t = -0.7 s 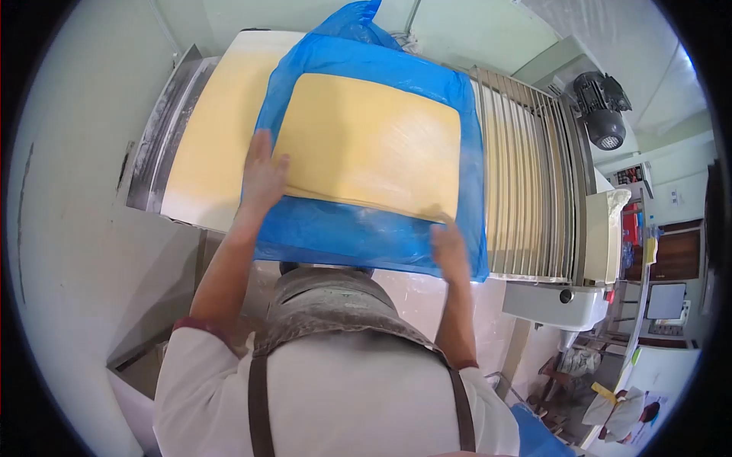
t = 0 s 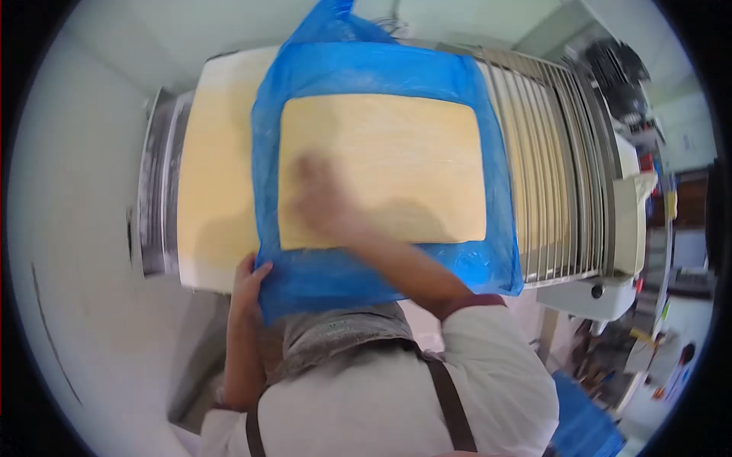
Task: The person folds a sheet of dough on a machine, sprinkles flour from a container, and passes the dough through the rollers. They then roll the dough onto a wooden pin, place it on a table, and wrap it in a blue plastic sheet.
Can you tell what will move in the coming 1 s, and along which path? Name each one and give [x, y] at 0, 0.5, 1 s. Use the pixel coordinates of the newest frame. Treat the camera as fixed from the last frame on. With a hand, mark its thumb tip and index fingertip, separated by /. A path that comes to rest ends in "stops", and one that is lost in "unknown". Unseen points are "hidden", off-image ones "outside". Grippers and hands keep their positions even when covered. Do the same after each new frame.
blue plastic sheet: [349, 272] [368, 269] [438, 255]
left hand: [271, 263]/[270, 259] [256, 274]/[264, 267] [304, 184]/[326, 182]
right hand: [339, 180]/[348, 164] [281, 293]/[278, 255] [351, 226]/[339, 207]

